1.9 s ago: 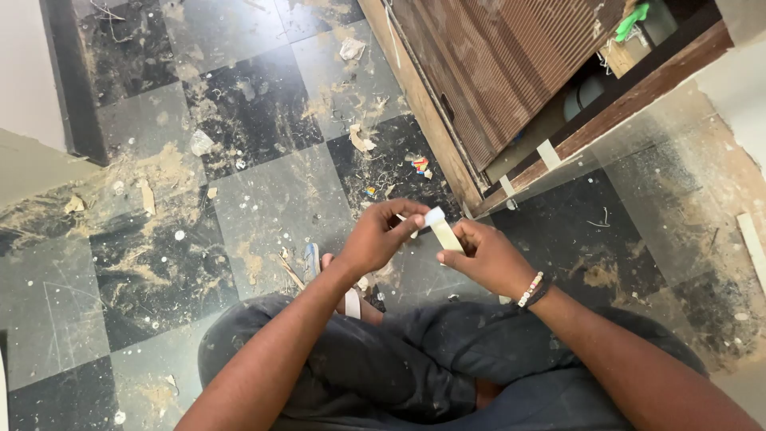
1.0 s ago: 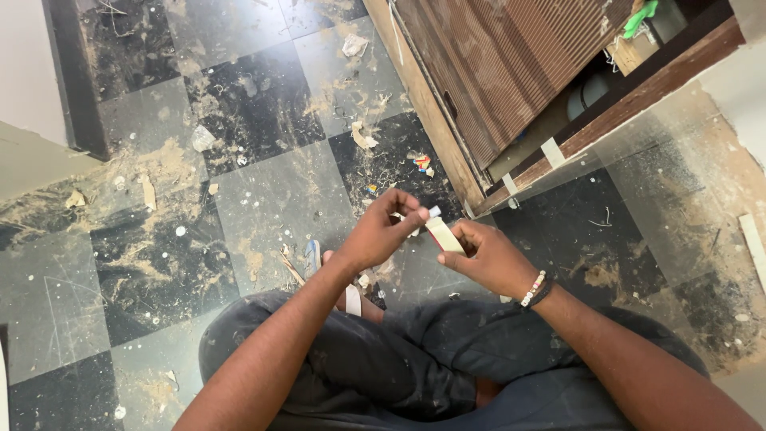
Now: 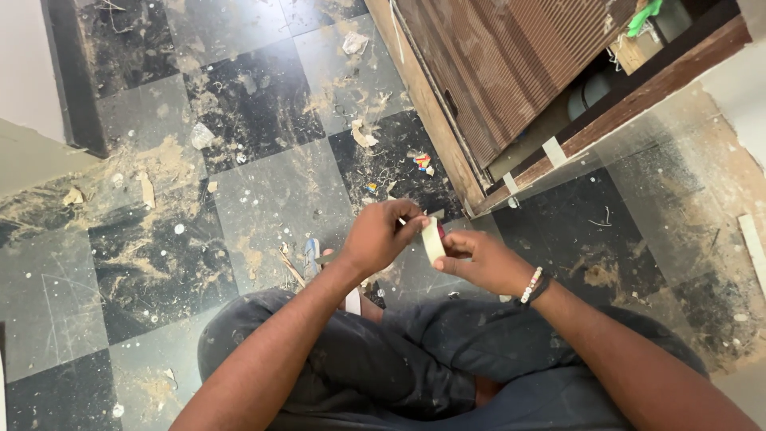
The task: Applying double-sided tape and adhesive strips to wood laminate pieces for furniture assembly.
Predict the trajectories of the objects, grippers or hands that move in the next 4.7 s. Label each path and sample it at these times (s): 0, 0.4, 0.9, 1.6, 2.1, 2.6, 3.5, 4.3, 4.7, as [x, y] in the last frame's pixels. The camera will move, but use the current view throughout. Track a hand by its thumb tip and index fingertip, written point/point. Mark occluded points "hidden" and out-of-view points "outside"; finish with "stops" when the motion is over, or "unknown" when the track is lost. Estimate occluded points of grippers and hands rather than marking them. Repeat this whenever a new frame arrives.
roll of cream masking tape: [433, 241] [440, 244] [443, 240] [450, 248] [450, 252] [458, 255] [460, 259] [449, 256] [447, 248]
thin grey metal blade: [413, 220] [413, 227] [399, 219] [380, 248] [380, 249] [383, 251] hidden [383, 245] [381, 252]
left hand: [426, 221]/[420, 221] [430, 224]/[423, 234] [418, 213]/[416, 214] [442, 242]/[433, 227] [434, 233]/[434, 229] [437, 244]/[444, 231] [437, 250]/[440, 241] [439, 240]/[440, 232] [442, 249]/[443, 245]
right hand: [435, 266]/[440, 260] [438, 258]/[440, 239] [443, 253]/[444, 209] [443, 247]/[444, 211] [443, 251]/[440, 215] [446, 252]/[446, 208] [446, 260]/[444, 213] [466, 211]/[438, 227] [453, 233]/[447, 218]

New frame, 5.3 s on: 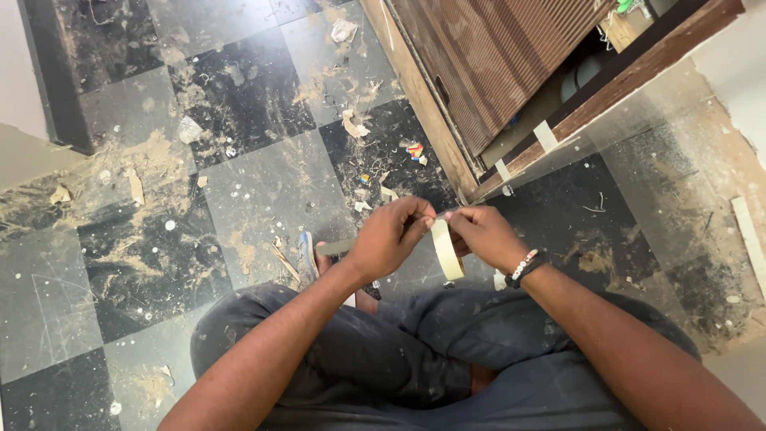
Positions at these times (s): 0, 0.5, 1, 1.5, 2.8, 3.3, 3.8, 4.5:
roll of cream masking tape: [446, 249] [439, 239] [441, 238] [451, 216] [443, 199] [442, 204] [438, 203] [439, 240]
thin grey metal blade: [373, 239] [373, 241] [377, 242] [387, 252] [386, 246] [386, 245] [380, 241] [371, 241]
left hand: [430, 221]/[428, 217] [424, 211]/[422, 212] [434, 237]/[433, 230] [447, 241]/[431, 220] [432, 237]/[429, 231] [428, 235]/[429, 226] [420, 222]/[421, 231] [422, 219]/[425, 215]
right hand: [446, 216]/[444, 232] [446, 220]/[430, 213] [458, 238]/[442, 197] [462, 220]/[466, 180] [455, 224]/[450, 201] [452, 229]/[449, 206] [450, 232]/[447, 218] [464, 205]/[428, 224]

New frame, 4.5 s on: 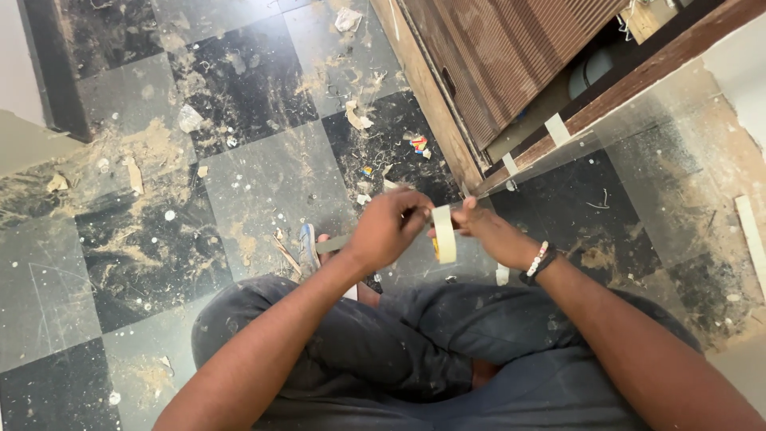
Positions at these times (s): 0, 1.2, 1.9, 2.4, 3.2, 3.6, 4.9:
roll of cream masking tape: [443, 235] [454, 194] [451, 196] [450, 204] [449, 206] [453, 211] [449, 215]
thin grey metal blade: [373, 235] [405, 246] [389, 239] [389, 239] [391, 239] [393, 243] [385, 258]
left hand: [426, 213]/[429, 209] [443, 241]/[437, 228] [433, 233]/[425, 223] [426, 227]/[424, 221] [432, 236]/[430, 211] [431, 238]/[429, 236] [430, 239]/[425, 246]
right hand: [469, 199]/[432, 218] [459, 208]/[452, 204] [456, 221]/[452, 216] [457, 227]/[450, 222] [454, 220]/[447, 216] [456, 212]/[450, 219] [456, 220]/[445, 224]

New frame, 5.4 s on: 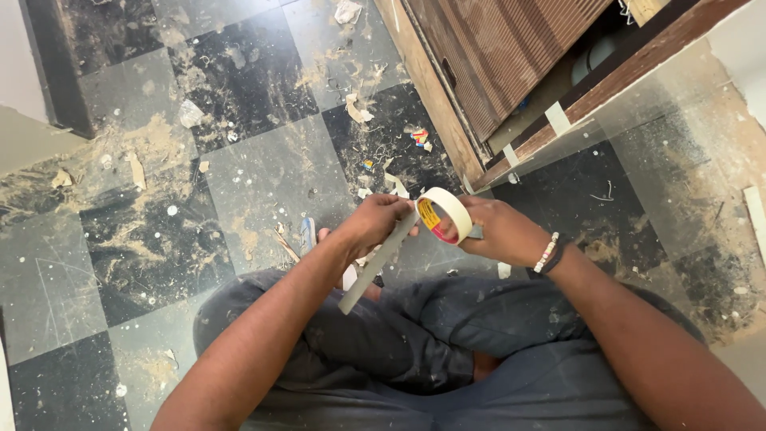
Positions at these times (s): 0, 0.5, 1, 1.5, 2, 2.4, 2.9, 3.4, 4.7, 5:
roll of cream masking tape: [443, 215] [442, 218] [443, 232] [443, 202] [441, 186] [446, 184] [439, 215] [443, 207] [457, 218] [460, 207]
thin grey metal blade: [378, 262] [373, 245] [382, 241] [393, 242] [389, 244] [384, 258] hidden hidden hidden [381, 234]
left hand: [409, 205]/[417, 211] [414, 188]/[415, 204] [445, 219]/[441, 198] [451, 234]/[433, 204] [445, 221]/[419, 198] [432, 212]/[430, 201] [414, 199]/[423, 185] [415, 191]/[421, 182] [440, 205]/[438, 215] [442, 210]/[435, 203]
right hand: [456, 247]/[449, 236] [449, 255]/[441, 228] [472, 184]/[435, 210] [458, 205]/[450, 204] [464, 208]/[460, 197] [458, 211]/[460, 196] [469, 223]/[450, 217] [448, 234]/[445, 244] [452, 211]/[443, 192] [474, 185]/[456, 175]

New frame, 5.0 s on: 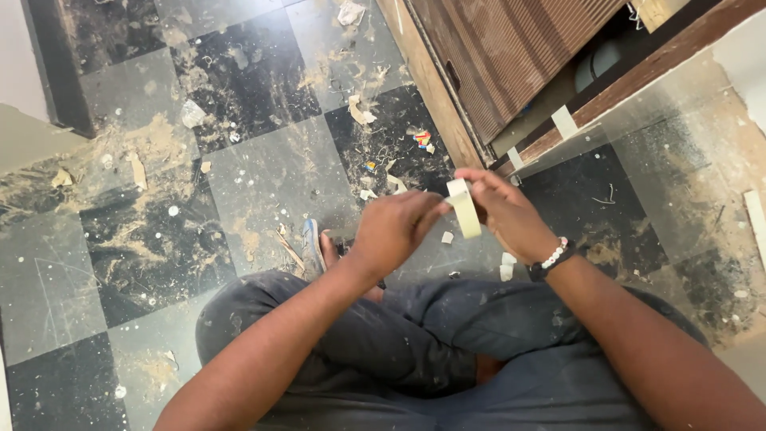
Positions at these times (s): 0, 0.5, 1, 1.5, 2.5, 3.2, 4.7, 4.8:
roll of cream masking tape: [463, 208] [455, 204] [457, 196] [446, 179] [468, 212] [438, 212] [436, 218] [423, 219]
thin grey metal blade: [385, 235] [384, 240] [405, 249] [409, 267] hidden [398, 193] [434, 144] [399, 134]
left hand: [447, 211]/[439, 204] [452, 241]/[438, 239] [457, 229]/[449, 248] [439, 202]/[451, 217] [433, 191]/[434, 183] [412, 171]/[418, 169] [394, 190]/[394, 191] [378, 177]/[381, 182]
right hand: [477, 186]/[458, 176] [465, 201]/[462, 173] [458, 200]/[471, 170] [454, 218]/[445, 203] [504, 213]/[460, 232] [464, 226]/[463, 219] [445, 229]/[439, 190] [440, 238]/[431, 195]

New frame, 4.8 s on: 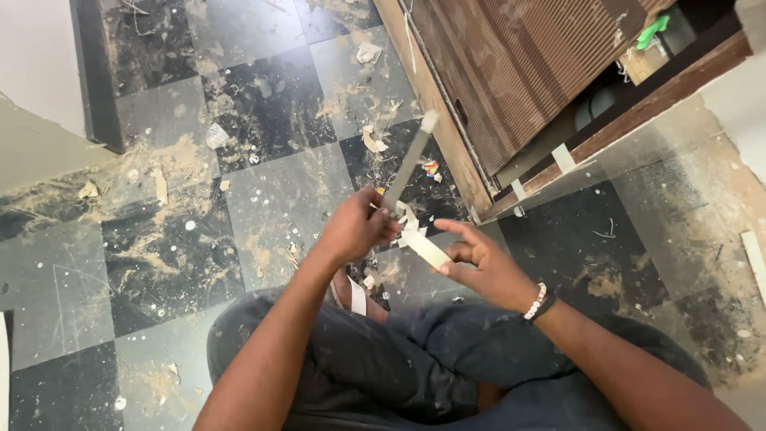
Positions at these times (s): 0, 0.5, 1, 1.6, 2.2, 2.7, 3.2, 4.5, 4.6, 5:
roll of cream masking tape: [429, 250] [431, 240] [428, 242] [416, 250] [416, 284] [410, 230] [401, 222] [396, 249] [393, 244] [409, 279]
thin grey metal blade: [407, 170] [459, 192] [446, 176] [462, 198] hidden hidden [444, 239] [450, 251] [439, 239] hidden
left hand: [386, 209]/[389, 213] [409, 215]/[408, 212] [409, 226]/[407, 223] [404, 234]/[406, 226] [403, 285]/[415, 267] [404, 256]/[393, 250] [391, 255]/[382, 235] [383, 241]/[392, 241] [383, 238]/[391, 239] [411, 267]/[417, 255]
right hand: [444, 269]/[437, 228] [447, 259]/[438, 235] [447, 261]/[437, 239] [459, 268]/[442, 248] [410, 264]/[391, 253] [415, 245]/[419, 195] [414, 255]/[425, 192] [402, 276]/[398, 245] [405, 272]/[402, 251] [427, 240]/[426, 249]

